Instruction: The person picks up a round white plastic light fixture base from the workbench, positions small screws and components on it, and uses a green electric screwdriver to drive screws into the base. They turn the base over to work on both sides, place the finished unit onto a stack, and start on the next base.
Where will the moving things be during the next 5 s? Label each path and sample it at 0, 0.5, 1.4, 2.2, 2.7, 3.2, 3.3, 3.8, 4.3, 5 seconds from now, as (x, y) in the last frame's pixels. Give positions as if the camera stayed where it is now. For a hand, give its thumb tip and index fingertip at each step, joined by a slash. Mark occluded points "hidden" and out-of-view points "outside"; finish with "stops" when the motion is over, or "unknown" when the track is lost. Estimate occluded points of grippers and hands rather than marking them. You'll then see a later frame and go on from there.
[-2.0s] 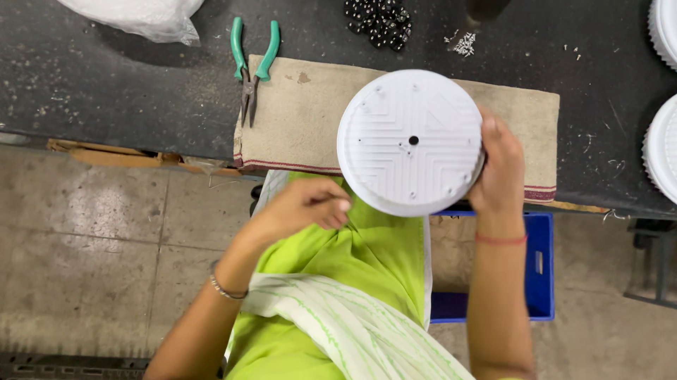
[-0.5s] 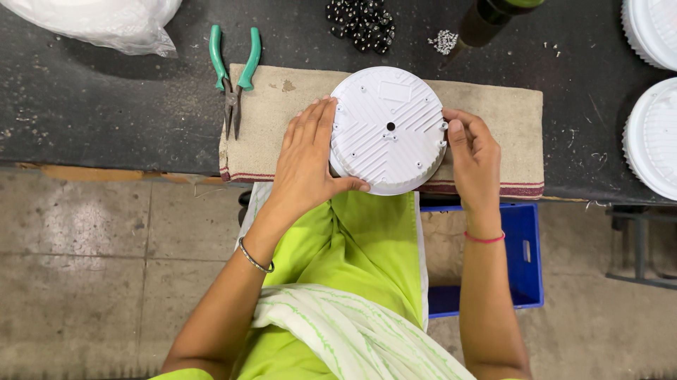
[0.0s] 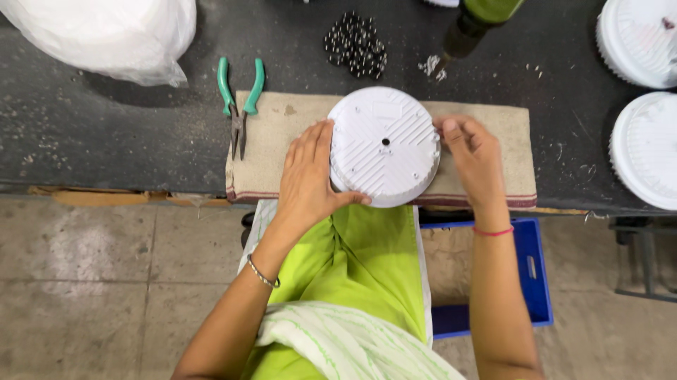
green electric screwdriver: (478, 17) outside (506, 47) (503, 56) (509, 55) (481, 63) (478, 63) (483, 44) (539, 64) (635, 152)
left hand: (365, 203)/(326, 120) (364, 199)/(324, 117) (362, 200)/(322, 115) (362, 195)/(321, 109) (363, 201)/(322, 119) (363, 203)/(322, 121) (364, 203)/(322, 121) (363, 199)/(322, 114) (362, 197)/(327, 121) (332, 51)/(336, 46)
right hand: (448, 115)/(444, 110) outside (447, 48)/(460, 42) (430, 58)/(435, 78) (446, 49)/(451, 59) (425, 61)/(451, 39) (423, 63)/(448, 39) (411, 55)/(420, 64) (478, 53)/(478, 67) (591, 137)/(613, 138)

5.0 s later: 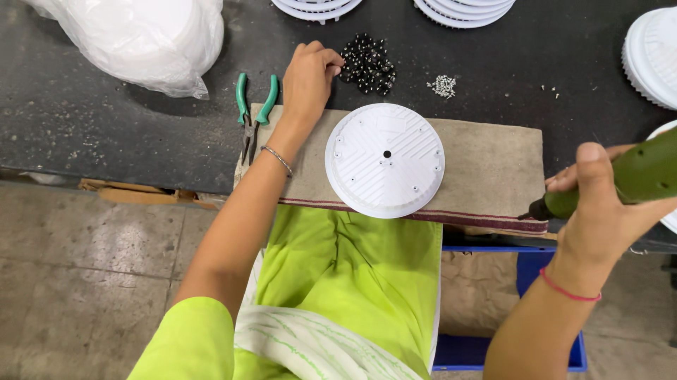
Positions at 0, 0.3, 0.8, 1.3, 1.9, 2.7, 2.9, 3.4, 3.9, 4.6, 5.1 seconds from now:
round white plastic light fixture base: (385, 159) (385, 159) (385, 159) (385, 159) (381, 158) (376, 157) (377, 157) (375, 158) (375, 158) (373, 155) (372, 152)
green electric screwdriver: (629, 175) (616, 170) (604, 158) (580, 146) (501, 80) (445, 84) (445, 82) (439, 77) (454, 87) (424, 83) (428, 54)
small black plastic clip: hidden hidden (387, 136) (385, 160) stops
left hand: (336, 69)/(340, 64) (341, 77)/(343, 73) (373, 137)/(376, 129) (378, 168)/(384, 159) (364, 189)/(380, 159) (360, 185)/(373, 157) (362, 184)/(371, 156) (360, 183)/(369, 158) (364, 178)/(355, 140) (386, 190)/(343, 129) (385, 188)/(342, 126)
right hand: (584, 158)/(609, 160) (571, 149)/(613, 137) (543, 143)/(560, 149) (524, 131)/(556, 125) (452, 82)/(487, 58) (412, 84)/(421, 102) (412, 84)/(422, 100) (410, 83)/(418, 97) (420, 81)/(424, 105) (414, 84)/(419, 101) (399, 78)/(407, 95)

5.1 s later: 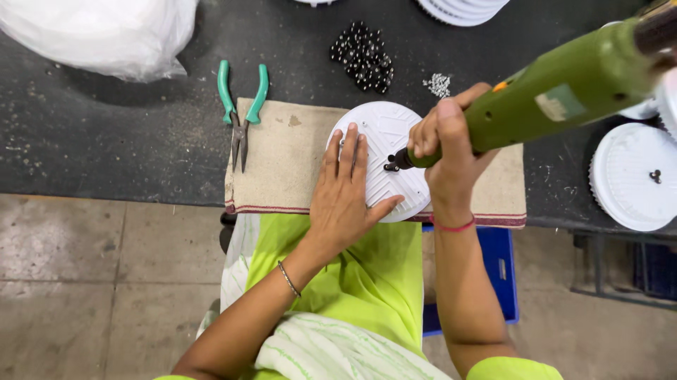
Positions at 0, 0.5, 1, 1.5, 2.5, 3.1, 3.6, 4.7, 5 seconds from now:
round white plastic light fixture base: (385, 160) (389, 171) (378, 182) (351, 137) (405, 179) (402, 169) stops
green electric screwdriver: (529, 103) (551, 122) (508, 76) stops
small black plastic clip: (391, 168) (391, 168) (374, 176) hidden hidden hidden hidden hidden hidden
translucent white diffuser disc: hidden hidden hidden hidden hidden hidden hidden (365, 202) (401, 216)
left hand: (399, 198)/(358, 134) (369, 235)/(358, 221) (349, 229)/(347, 222) (326, 208)/(327, 187) (328, 183)/(345, 182) (231, 72)/(229, 41) outside (279, 228)/(281, 220) (318, 226)/(320, 212)
right hand: (448, 101)/(451, 118) (552, 141)/(488, 122) (463, 146)/(447, 153) (461, 148)/(447, 157) (442, 187)/(449, 180) (487, 155)/(483, 157) (480, 157)/(476, 162) (409, 203)/(413, 185) (442, 228)/(442, 217)

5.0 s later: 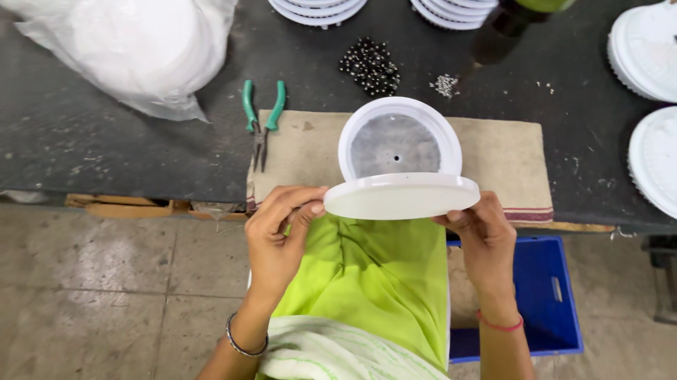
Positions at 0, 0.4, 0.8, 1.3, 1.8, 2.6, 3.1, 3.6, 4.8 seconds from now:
round white plastic light fixture base: (400, 154) (400, 154) (403, 155) (403, 153) (403, 154) (387, 176) (374, 170) (403, 172) (383, 206)
translucent white diffuser disc: (402, 196) (400, 186) (403, 156) (402, 155) (401, 154) (386, 174) (373, 167) (400, 185) hidden
left hand: (320, 204)/(321, 190) (334, 191)/(334, 170) (363, 163)/(349, 134) (366, 167)/(350, 130) (366, 174)/(358, 132) (368, 142)/(333, 134) (352, 147)/(320, 124) (383, 189)/(398, 152) (373, 233)/(387, 214)
right hand: (450, 212)/(449, 200) (451, 212)/(462, 193) (455, 173)/(461, 160) (450, 172)/(458, 154) (447, 175)/(452, 155) (449, 209)/(447, 182) (431, 206)/(438, 171) (425, 187)/(437, 152) (408, 234)/(408, 211)

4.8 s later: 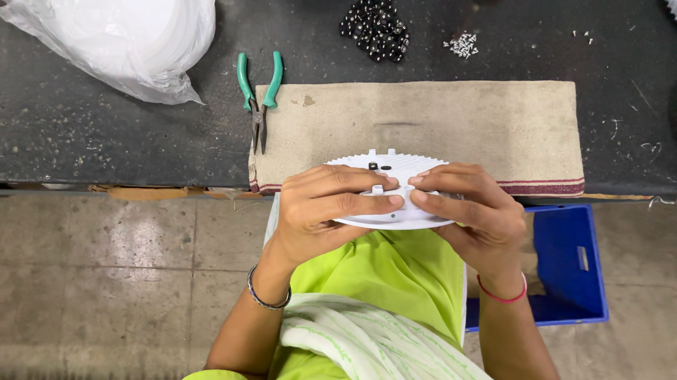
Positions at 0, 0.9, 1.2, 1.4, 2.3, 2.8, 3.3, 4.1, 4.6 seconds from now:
round white plastic light fixture base: (389, 192) (388, 192) (388, 192) (388, 190) (389, 192) (390, 189) (369, 128) (423, 181) (420, 182)
left hand: (380, 220)/(394, 200) (364, 215)/(390, 202) (363, 217)/(391, 202) (365, 215)/(390, 198) (370, 216)/(393, 201) (375, 217)/(396, 201) (347, 133)/(336, 109) (392, 200)/(424, 184) (389, 204)/(419, 184)
right hand: (419, 217)/(418, 195) (416, 220)/(413, 196) (415, 220)/(414, 197) (414, 219)/(414, 195) (416, 220)/(417, 196) (417, 214)/(420, 188) (386, 168)/(454, 111) (486, 66)/(490, 52) (476, 49)/(476, 41)

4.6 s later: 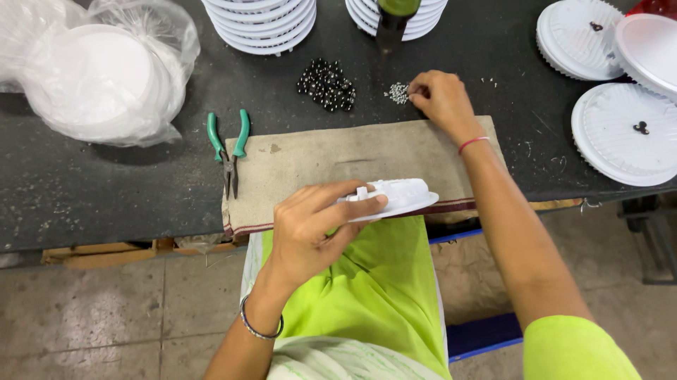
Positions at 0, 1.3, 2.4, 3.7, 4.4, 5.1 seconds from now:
round white plastic light fixture base: (379, 199) (366, 210) (372, 199) (377, 197) (364, 187) (342, 176)
green electric screwdriver: (395, 15) (395, 15) hidden (535, 147) (512, 90) (486, 42)
small silver screw: hidden (378, 211) (381, 200) (385, 198) hidden hidden
left hand: (356, 223)/(378, 200) (364, 224)/(352, 187) (369, 211)/(365, 186) (373, 210)/(375, 191) (364, 201)/(352, 150) (309, 196)/(286, 165)
right hand: (414, 94)/(413, 89) (405, 226)/(384, 207) unknown

